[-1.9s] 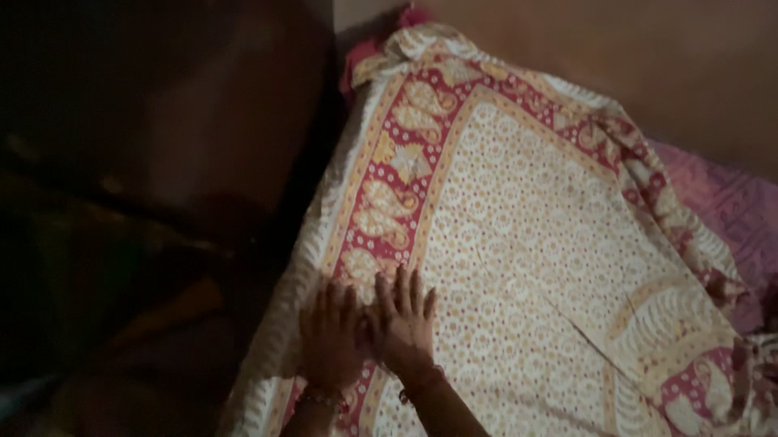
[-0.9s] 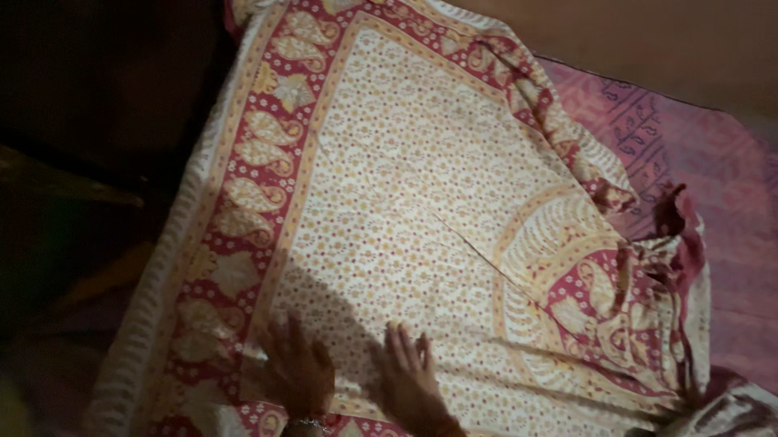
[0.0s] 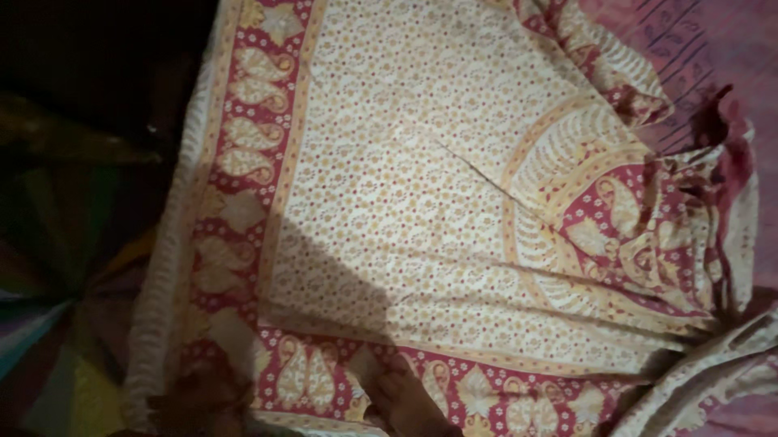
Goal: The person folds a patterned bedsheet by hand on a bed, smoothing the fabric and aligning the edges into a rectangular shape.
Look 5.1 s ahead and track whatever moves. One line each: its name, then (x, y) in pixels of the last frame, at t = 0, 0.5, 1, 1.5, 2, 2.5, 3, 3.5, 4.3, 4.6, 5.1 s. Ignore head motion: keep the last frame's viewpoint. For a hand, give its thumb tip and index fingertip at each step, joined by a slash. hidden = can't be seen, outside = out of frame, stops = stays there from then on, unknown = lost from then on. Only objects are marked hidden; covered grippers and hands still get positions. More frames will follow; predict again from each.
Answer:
cream and red patterned bedsheet: (432, 218) (421, 222) (437, 223) (415, 221) (409, 221) (423, 210) (453, 195) (445, 198) (424, 202) (435, 198) (450, 180)
left hand: (212, 364)/(194, 367) (186, 370)/(168, 369) (185, 344)/(167, 340) (156, 335)/(136, 329) (231, 323)/(212, 307) (359, 295)/(350, 266) (464, 288)/(430, 239) (455, 290)/(414, 254) (479, 206)/(473, 175) (478, 193)/(480, 183) (518, 132)/(522, 120)
right hand: (373, 414)/(365, 392) (363, 421)/(356, 398) (349, 426)/(343, 404) (334, 428)/(329, 406) (369, 406)/(372, 383) (464, 359)/(470, 329) (544, 303)/(577, 285) (551, 308)/(575, 281) (552, 319)/(579, 287) (597, 247)/(604, 240) (645, 162)/(643, 162)

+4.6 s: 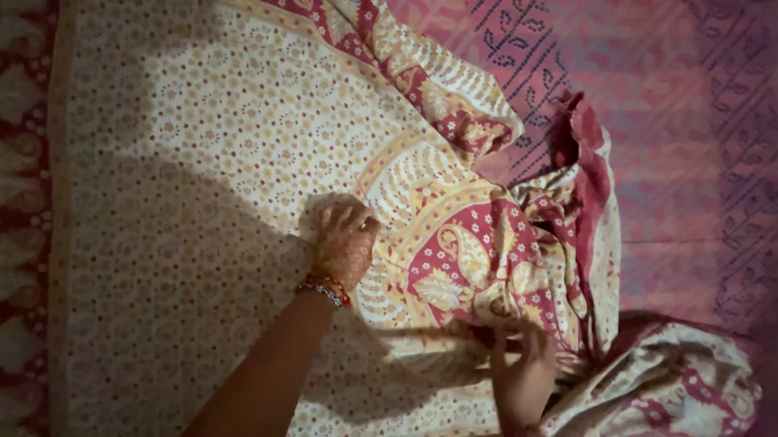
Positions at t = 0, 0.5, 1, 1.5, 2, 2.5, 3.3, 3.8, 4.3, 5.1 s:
cream and red patterned bedsheet: (304, 243) (298, 232) (288, 233) (283, 225) (284, 234) (278, 244) (316, 244) (317, 244) (304, 263) (282, 240)
left hand: (367, 241)/(374, 227) (388, 182)/(392, 167) (360, 167)/(362, 139) (366, 155)/(368, 146) (405, 173)/(410, 147) (282, 205)/(198, 183) (316, 177)/(297, 149) (330, 169)/(295, 129) (317, 229)/(311, 194) (262, 164)/(259, 158)
right hand: (501, 333)/(511, 326) (568, 240)/(568, 239) (566, 205)/(569, 197) (445, 212)/(453, 219) (523, 228)/(533, 216) (497, 179)/(518, 151) (671, 178)/(675, 170) (409, 238)/(396, 209) (479, 209)/(495, 183) (454, 160)/(463, 147)

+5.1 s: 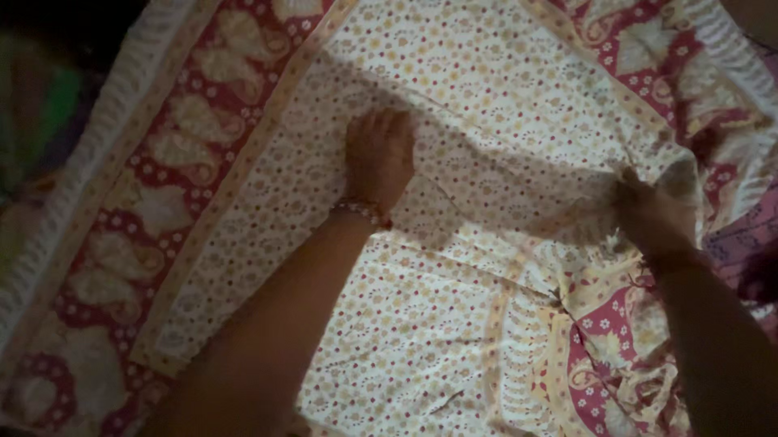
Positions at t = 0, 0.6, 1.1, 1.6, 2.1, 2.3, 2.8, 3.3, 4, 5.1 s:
cream and red patterned bedsheet: (395, 225) (379, 235) (382, 228) (405, 217) (425, 232) (433, 235) (442, 276) (443, 271) (446, 243) (400, 240)
left hand: (413, 143)/(412, 135) (462, 262)/(486, 220) (446, 123)/(432, 67) (452, 181)/(455, 138) (429, 243)/(417, 196) (420, 263)/(408, 219) (386, 214)/(352, 173) (362, 315)/(331, 278) (435, 353)/(438, 327) (421, 435)/(429, 400)
right hand: (611, 189)/(620, 175) (543, 185)/(547, 140) (550, 127)/(585, 91) (465, 203)/(483, 166) (434, 271)/(449, 234) (423, 292)/(440, 255) (509, 258)/(541, 231) (450, 346)/(475, 314) (464, 372)/(476, 343) (457, 416)/(459, 385)

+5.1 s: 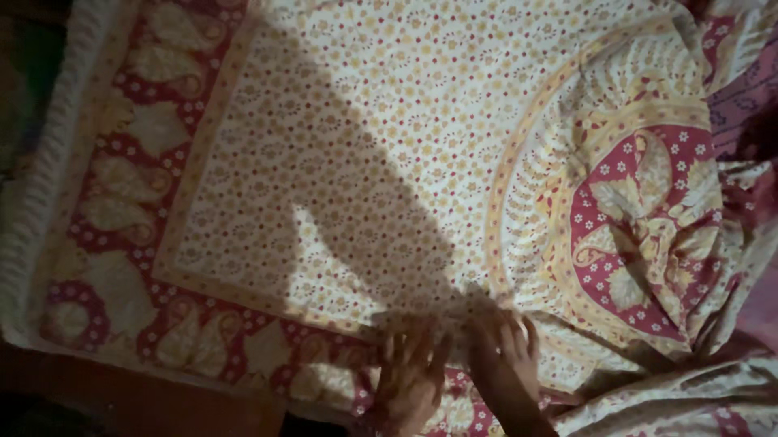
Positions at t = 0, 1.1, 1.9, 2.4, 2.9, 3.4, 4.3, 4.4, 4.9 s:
cream and red patterned bedsheet: (389, 182) (430, 198) (435, 194) (425, 174) (464, 211) (457, 223) (537, 222) (545, 224) (558, 212)
left hand: (441, 370)/(444, 335) (435, 359)/(442, 347) (435, 398)/(440, 388) (440, 412)/(433, 409) (462, 386)/(470, 371) (445, 401)/(448, 396) (530, 370)/(539, 344) (534, 335)/(541, 304) (569, 353)/(579, 318)
right hand: (475, 347)/(471, 316) (464, 387)/(456, 361) (471, 410)/(461, 384) (468, 425)/(461, 395) (488, 428)/(496, 392) outside/(496, 429) (570, 399)/(578, 383) (558, 393)/(568, 373) (625, 387)/(634, 376)

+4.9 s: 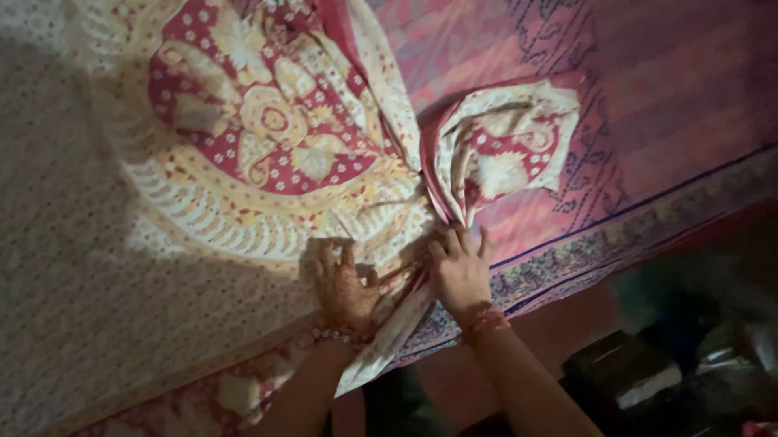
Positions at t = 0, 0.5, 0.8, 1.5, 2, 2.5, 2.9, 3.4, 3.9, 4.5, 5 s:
cream and red patterned bedsheet: (207, 206) (213, 197) (222, 183) (169, 224) (181, 221) (188, 228) (167, 232) (161, 208) (173, 209) (175, 213) (172, 240)
left hand: (372, 273)/(350, 242) (329, 221)/(302, 195) (320, 222)/(285, 193) (348, 237)/(354, 181) (406, 188)/(420, 149) (327, 107)/(326, 92) (218, 98)/(187, 69) (372, 230)/(314, 188) (302, 186)/(298, 185) (359, 248)/(327, 226) (378, 316)/(376, 260)
right hand: (432, 260)/(432, 245) (401, 248)/(399, 204) (470, 217)/(476, 166) (492, 197)/(501, 178) (564, 176)/(545, 158) (556, 172)/(531, 151) (536, 181)/(513, 162) (471, 214)/(451, 215) (439, 195)/(432, 183) (498, 196)/(471, 196) (415, 234)/(402, 238)

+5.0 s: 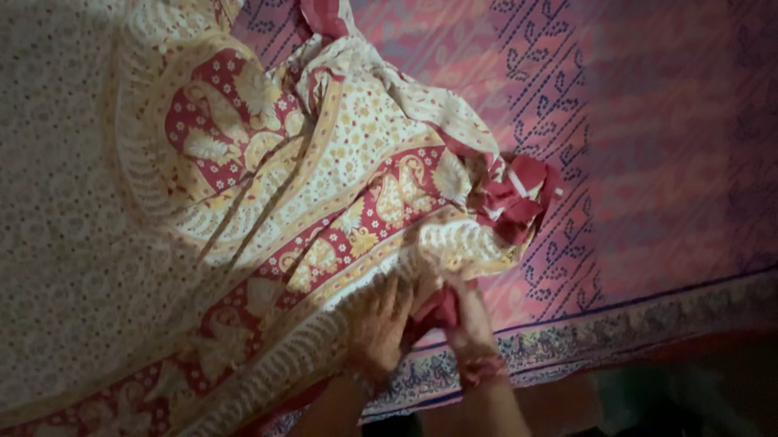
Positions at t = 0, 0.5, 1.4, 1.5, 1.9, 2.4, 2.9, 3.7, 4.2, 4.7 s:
cream and red patterned bedsheet: (231, 206) (234, 216) (242, 202) (245, 202) (254, 201) (261, 194) (269, 197) (275, 214) (283, 214) (294, 206)
left hand: (395, 337)/(409, 281) (420, 327)/(393, 256) (397, 271)/(388, 267) (402, 277)/(393, 271) (435, 334)/(427, 308) (429, 359)/(431, 349) (420, 313)/(420, 310) (385, 290)/(394, 269) (397, 302)/(397, 285) (413, 379)/(410, 357)
right hand: (458, 267)/(443, 267) (568, 205)/(554, 190) (477, 275)/(477, 277) (471, 283)/(466, 279) (506, 300)/(510, 279) (545, 318)/(544, 324) (559, 343)/(567, 341) (490, 313)/(493, 304) (511, 323)/(515, 320) (535, 331)/(557, 329)

